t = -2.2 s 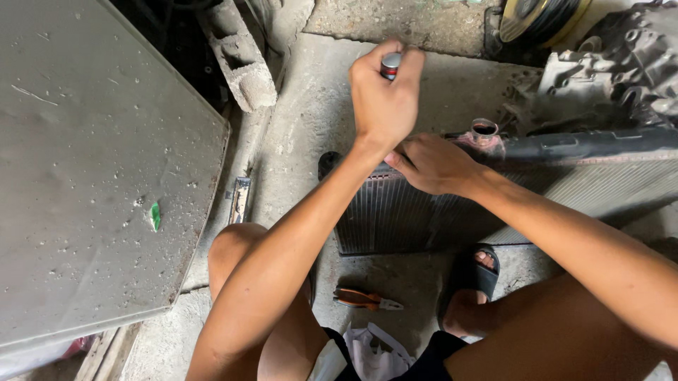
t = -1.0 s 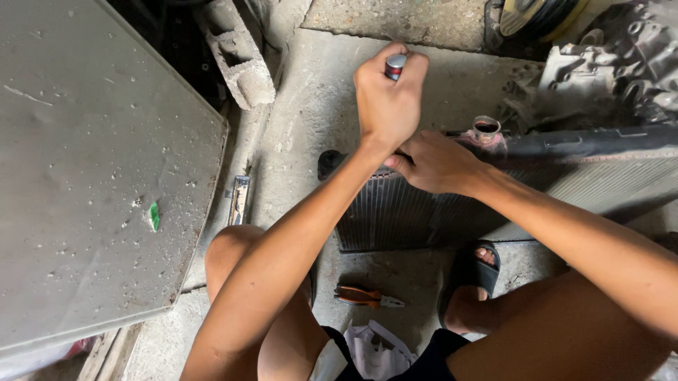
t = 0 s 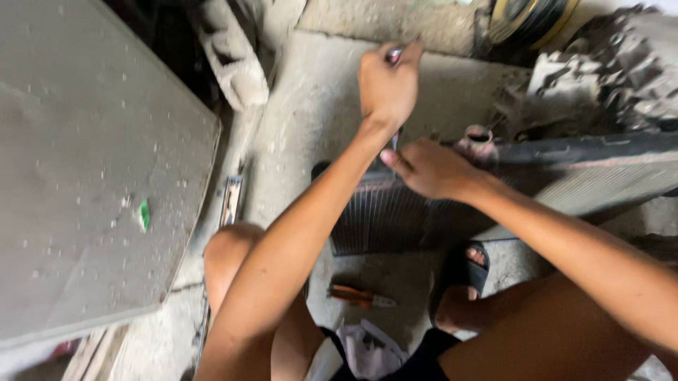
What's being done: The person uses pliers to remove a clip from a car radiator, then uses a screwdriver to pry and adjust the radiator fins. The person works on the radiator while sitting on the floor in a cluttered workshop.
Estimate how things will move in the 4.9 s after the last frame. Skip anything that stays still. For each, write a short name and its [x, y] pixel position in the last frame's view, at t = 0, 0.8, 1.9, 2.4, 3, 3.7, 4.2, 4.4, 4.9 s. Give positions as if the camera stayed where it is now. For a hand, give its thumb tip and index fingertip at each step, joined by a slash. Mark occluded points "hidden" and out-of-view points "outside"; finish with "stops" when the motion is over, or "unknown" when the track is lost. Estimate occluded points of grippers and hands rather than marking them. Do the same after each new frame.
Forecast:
flathead screwdriver with red and black handle: [394, 111] [399, 121] [382, 116] [382, 113] [384, 112] [361, 88] [293, 141] [264, 150] [278, 143]
left hand: [416, 42]/[410, 70] [426, 83]/[419, 101] [394, 29]/[390, 58] [390, 25]/[392, 56] [393, 25]/[396, 53] [401, 48]/[391, 73] [375, 121]/[357, 116] [339, 180]/[327, 154] [335, 179]/[337, 154]
right hand: [382, 156]/[410, 175] [390, 170]/[395, 160] [373, 150]/[413, 168] [373, 148]/[413, 166] [376, 147]/[415, 167] [379, 160]/[394, 162] [382, 168]/[398, 164] [386, 168]/[395, 160] [384, 167]/[393, 155]

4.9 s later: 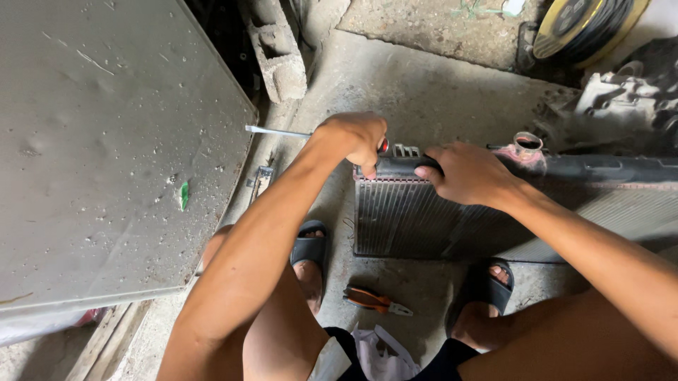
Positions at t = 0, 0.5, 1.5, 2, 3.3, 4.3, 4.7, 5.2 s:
flathead screwdriver with red and black handle: [316, 138] [325, 145] [335, 126] [321, 115] [290, 139] [371, 94] [383, 106] [379, 119]
car radiator with black top tank: [535, 205] [538, 209] [501, 193] [492, 205] [488, 216] [490, 213] [492, 210] [490, 207]
left hand: [369, 179]/[372, 153] [381, 184]/[376, 159] [378, 180]/[387, 155] [364, 180]/[368, 144] [345, 176]/[362, 147] [414, 43]/[393, 85] [429, 77]/[398, 106] [393, 92]/[395, 120]
right hand: [419, 171]/[428, 160] [500, 115]/[517, 110] [578, 180]/[564, 144] [561, 203]/[561, 152] [378, 160]/[382, 136] [371, 168]/[400, 158] [375, 162]/[413, 166] [378, 160]/[403, 159]

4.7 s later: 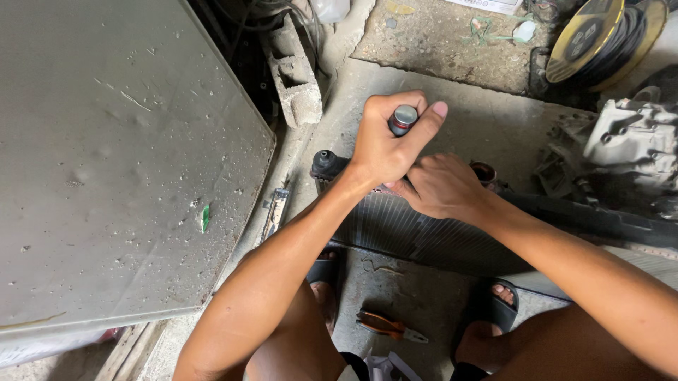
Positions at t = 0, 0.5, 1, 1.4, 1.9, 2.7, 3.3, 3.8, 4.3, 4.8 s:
flathead screwdriver with red and black handle: [397, 135] [393, 149] [392, 145] [389, 120] [391, 118] [388, 117] [390, 123] [390, 126] [393, 127] [383, 136]
left hand: [441, 109]/[412, 135] [407, 124]/[409, 150] [401, 123]/[400, 148] [405, 85]/[410, 108] [410, 63]/[413, 93] [407, 87]/[413, 109] [407, 69]/[412, 99] [410, 61]/[415, 93] [409, 45]/[413, 81] [385, 69]/[398, 86]
right hand: [389, 186]/[427, 190] [392, 184]/[417, 183] [389, 185]/[417, 190] [379, 182]/[418, 192] [380, 172]/[418, 188] [384, 175]/[421, 183] [379, 172]/[416, 183] [380, 169]/[416, 183] [382, 162]/[413, 182] [383, 178]/[416, 178]

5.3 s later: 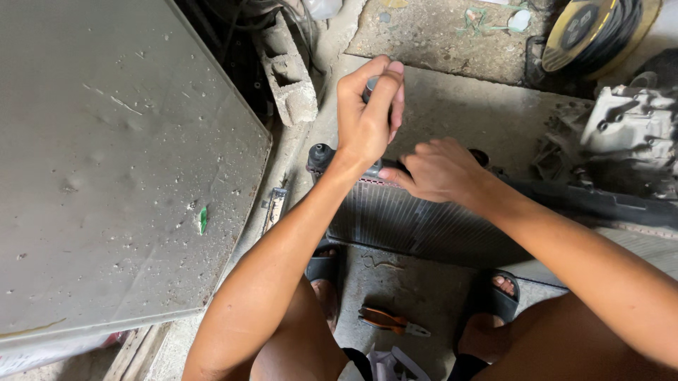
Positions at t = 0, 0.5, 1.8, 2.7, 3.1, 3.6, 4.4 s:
flathead screwdriver with red and black handle: [373, 116] [372, 135] [396, 122] [394, 117] [393, 123] [395, 124] [389, 113]
left hand: [397, 69]/[403, 96] [391, 106]/[392, 132] [420, 91]/[422, 107] [415, 81]/[419, 103] [416, 57]/[415, 88] [416, 39]/[417, 76] [410, 53]/[420, 80]

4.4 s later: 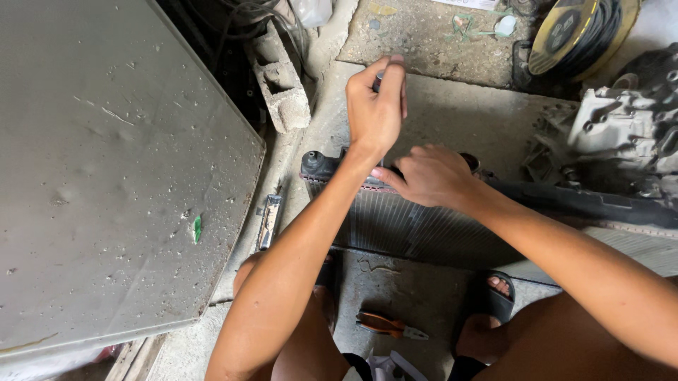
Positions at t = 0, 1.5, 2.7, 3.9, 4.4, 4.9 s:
flathead screwdriver with red and black handle: [380, 119] [386, 122] [387, 126] [336, 128] [318, 123] [314, 123]
left hand: [399, 60]/[409, 86] [411, 62]/[418, 89] [406, 45]/[417, 73] [356, 74]/[357, 104] [333, 73]/[339, 103] [327, 72]/[336, 96]
right hand: [375, 175]/[416, 186] [374, 175]/[415, 186] [375, 166]/[417, 181] [383, 174]/[406, 173] [383, 176]/[400, 166] [345, 163]/[383, 131]

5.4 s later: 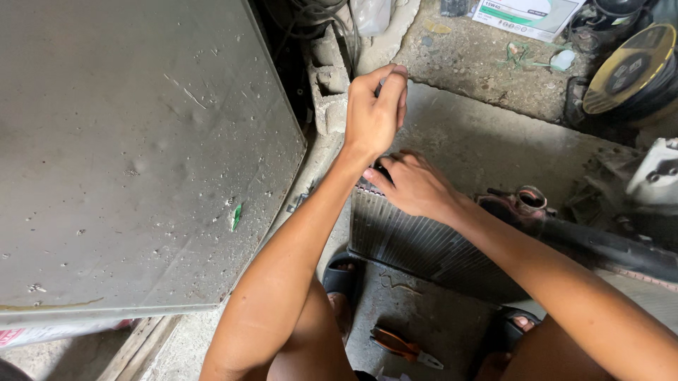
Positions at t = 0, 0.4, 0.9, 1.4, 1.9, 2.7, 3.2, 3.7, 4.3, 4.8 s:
flathead screwdriver with red and black handle: [376, 129] [379, 133] [387, 130] [384, 132] [382, 132] [386, 139] [387, 135] [385, 131] [402, 122] [445, 157]
left hand: [401, 73]/[405, 102] [404, 64]/[404, 97] [417, 64]/[415, 91] [412, 68]/[411, 99] [410, 66]/[409, 99] [414, 66]/[412, 100] [419, 59]/[412, 94] [416, 60]/[412, 94] [427, 73]/[427, 110] [477, 126]/[472, 153]
right hand: [369, 171]/[388, 171] [368, 166]/[383, 178] [371, 169]/[387, 178] [368, 171]/[381, 177] [367, 171]/[383, 184] [367, 170]/[385, 187] [368, 166]/[384, 183] [368, 171]/[382, 180] [407, 172]/[415, 151] [447, 204]/[456, 177]

